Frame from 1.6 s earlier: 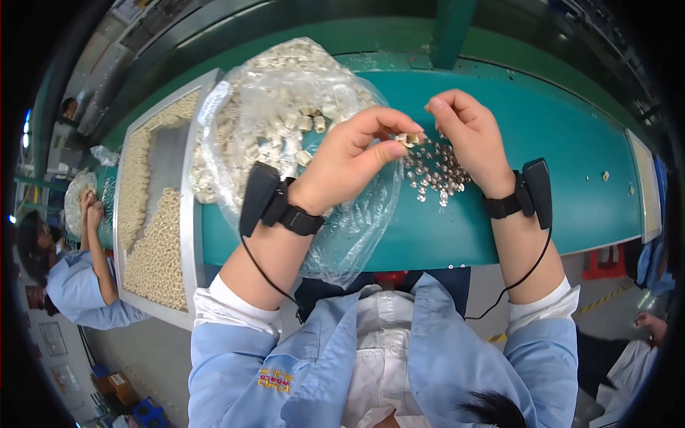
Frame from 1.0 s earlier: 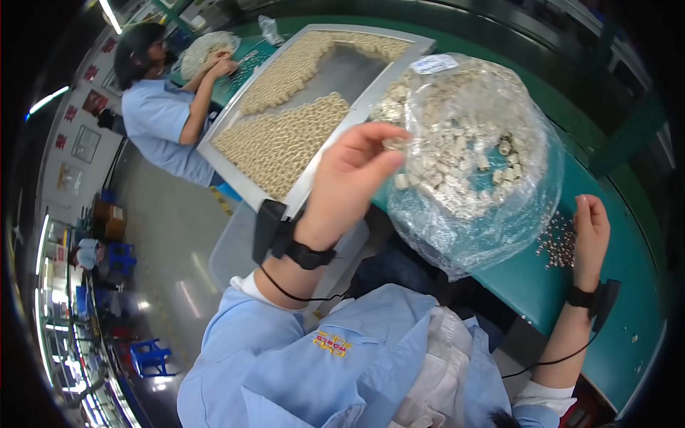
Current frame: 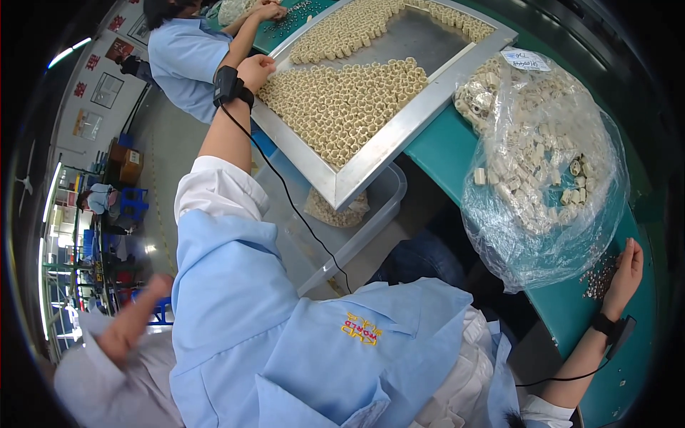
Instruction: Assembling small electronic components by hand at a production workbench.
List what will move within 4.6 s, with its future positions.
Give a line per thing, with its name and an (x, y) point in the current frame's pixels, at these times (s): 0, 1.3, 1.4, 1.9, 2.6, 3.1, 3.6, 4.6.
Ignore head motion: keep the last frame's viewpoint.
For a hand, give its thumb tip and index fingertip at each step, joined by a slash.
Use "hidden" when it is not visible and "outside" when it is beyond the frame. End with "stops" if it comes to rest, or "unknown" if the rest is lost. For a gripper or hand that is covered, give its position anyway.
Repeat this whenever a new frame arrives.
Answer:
cream plastic socket housing: hidden hidden hidden (595, 213) (611, 230) (617, 237) (611, 236) (609, 234)
left hand: (275, 66)/(273, 63) (561, 193)/(569, 185) (562, 196)/(570, 187) (593, 227)/(593, 206) (611, 244)/(613, 236) (620, 255)/(628, 251) (612, 247)/(613, 240) (610, 244)/(611, 238)
right hand: (630, 242)/(625, 241) (628, 234)/(624, 232) (629, 234)/(625, 233) (609, 236)/(609, 235) (603, 258)/(607, 259) (609, 258)/(610, 256) (599, 255)/(600, 253) (614, 258)/(610, 251)

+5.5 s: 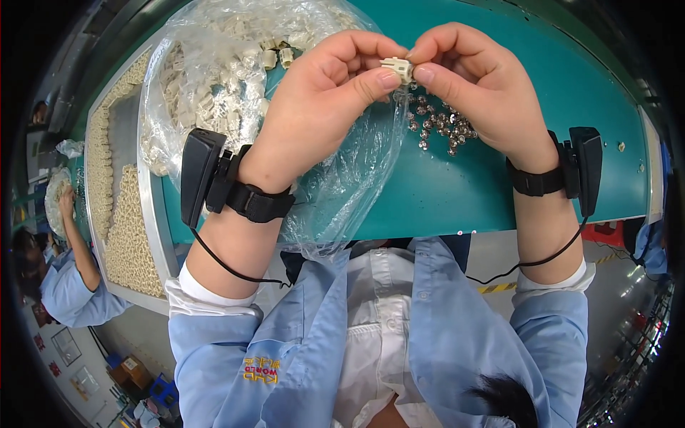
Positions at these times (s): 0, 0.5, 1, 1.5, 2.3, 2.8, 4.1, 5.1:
cream plastic socket housing: (397, 70) (369, 49) (385, 57) (397, 70) (408, 81) (403, 71) (321, 91) hidden
left hand: (397, 76)/(404, 59) (382, 53)/(396, 44) (368, 48)/(389, 40) (394, 70)/(402, 54) (405, 91)/(406, 71) (395, 68)/(401, 61) (318, 103)/(313, 74) (111, 237)/(109, 236)
right hand: (427, 75)/(413, 54) (426, 72)/(415, 56) (422, 71)/(410, 52) (430, 83)/(412, 44) (429, 83)/(394, 63) (411, 74)/(400, 58) (433, 24)/(429, 23) (441, 27)/(438, 33)

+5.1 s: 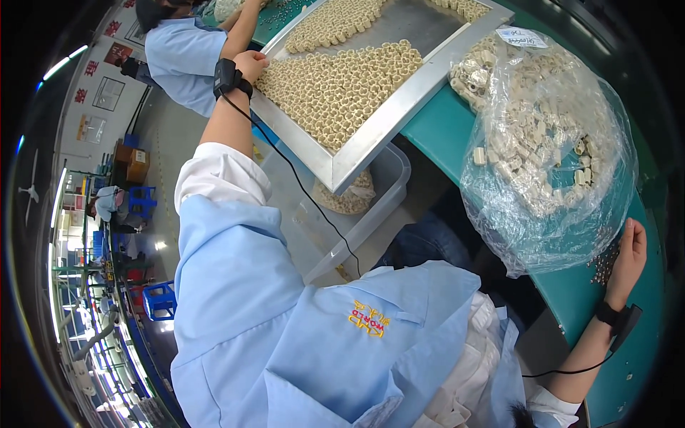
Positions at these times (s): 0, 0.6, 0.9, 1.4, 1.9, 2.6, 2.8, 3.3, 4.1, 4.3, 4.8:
cream plastic socket housing: hidden hidden hidden hidden (615, 189) (627, 212) (624, 214) (592, 232) (633, 184) (630, 216) (625, 242)
clear plastic bag of housings: (548, 155) (548, 155) (548, 155) (548, 155) (548, 155) (548, 155) (548, 155) (549, 176) (584, 189) (584, 189) (555, 174)
small metal contact disc: hidden hidden hidden hidden hidden hidden (621, 239) (632, 249) hidden hidden hidden
left hand: (267, 62)/(265, 60) (284, 31)/(284, 29) (530, 112)/(534, 104) (571, 170)/(577, 169) (618, 197)/(620, 184) (620, 220)/(627, 205) (619, 225)/(628, 211) (594, 235)/(603, 231) (629, 206)/(636, 179) (625, 219)/(638, 190) (620, 238)/(641, 221)
right hand: (629, 222)/(624, 222) (629, 221)/(625, 218) (628, 218)/(626, 216) (625, 212)/(623, 213) (599, 233)/(603, 225) (614, 247)/(612, 249) (624, 245)/(621, 244) (632, 256)/(633, 247) (598, 255)/(598, 245) (635, 253)/(638, 245) (572, 259)/(572, 253)

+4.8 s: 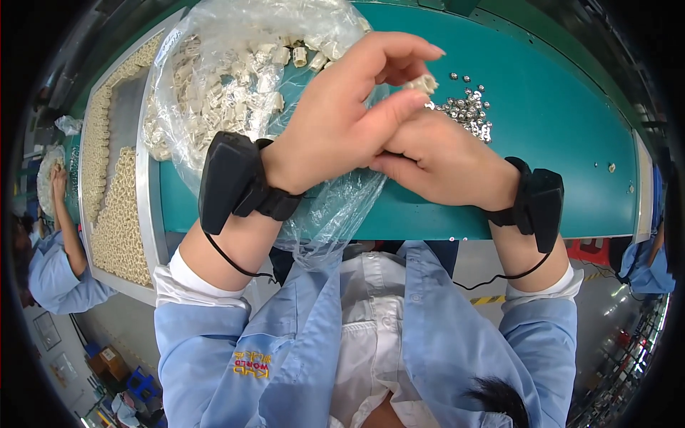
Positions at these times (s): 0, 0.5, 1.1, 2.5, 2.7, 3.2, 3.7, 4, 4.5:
cream plastic socket housing: (422, 85) (405, 77) (405, 82) (416, 93) (424, 92) (410, 76) (383, 51) (353, 43) hidden
clear plastic bag of housings: (273, 120) (288, 121) stops
left hand: (410, 87)/(420, 38) (398, 84)/(406, 54) (400, 85)/(415, 70) (404, 93)/(410, 86) (405, 97)/(413, 88) (409, 96)/(413, 50) (395, 70)/(395, 40) (375, 64)/(361, 33) (115, 193)/(109, 184)
right hand: (385, 159)/(376, 156) (436, 73)/(425, 63) (425, 82)/(417, 64) (418, 90)/(419, 106) (425, 91)/(422, 113) (439, 84)/(429, 81) (428, 75)/(424, 66) (433, 59)/(429, 53) (446, 62)/(438, 58)

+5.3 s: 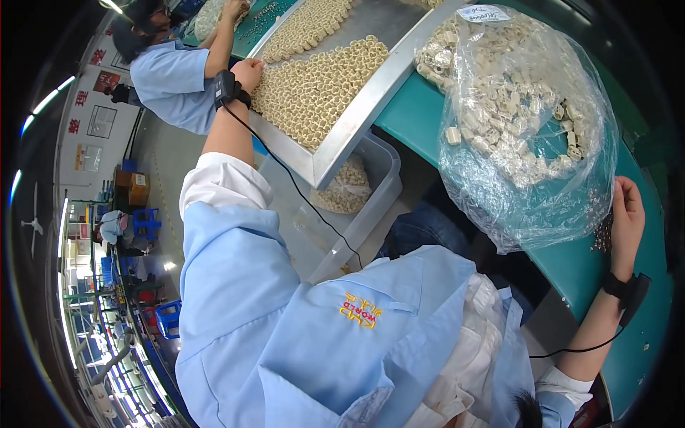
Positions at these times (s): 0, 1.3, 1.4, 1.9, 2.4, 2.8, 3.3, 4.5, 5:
left hand: (263, 64)/(260, 64) (545, 117)/(544, 111) (563, 123)/(561, 115) (609, 179)/(601, 174) (619, 178)/(613, 179) (615, 170)/(612, 177) (612, 156)/(610, 173) (619, 172)/(615, 181) unknown

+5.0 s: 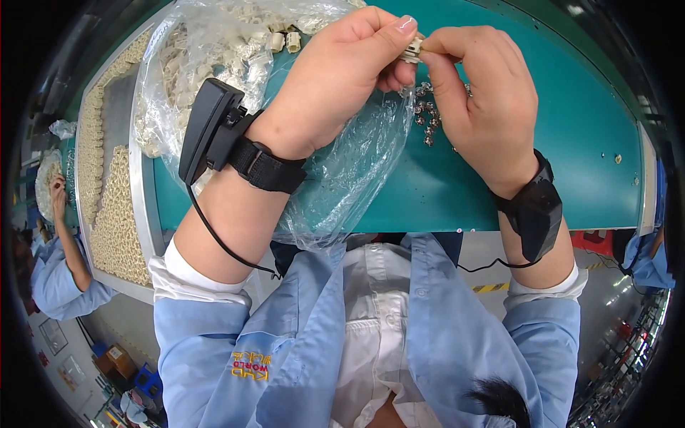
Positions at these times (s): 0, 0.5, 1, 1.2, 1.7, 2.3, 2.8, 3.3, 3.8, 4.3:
cream plastic socket housing: (412, 49) (414, 49) (410, 42) (409, 43) (402, 37) (412, 49) (407, 48) (421, 47) (416, 56) (413, 59)
small metal contact disc: hidden (426, 48) (442, 49) hidden hidden hidden hidden hidden hidden hidden
small metal contact disc: hidden hidden hidden hidden hidden hidden hidden (440, 56) (424, 61) hidden
right hand: (429, 52)/(434, 42) (432, 56)/(431, 50) (452, 50)/(447, 34) (442, 55)/(434, 41) (439, 63)/(437, 55) (442, 116)/(447, 108) (452, 64)/(438, 47) (450, 61)/(444, 36) (433, 66)/(432, 46) (425, 68)/(428, 59)

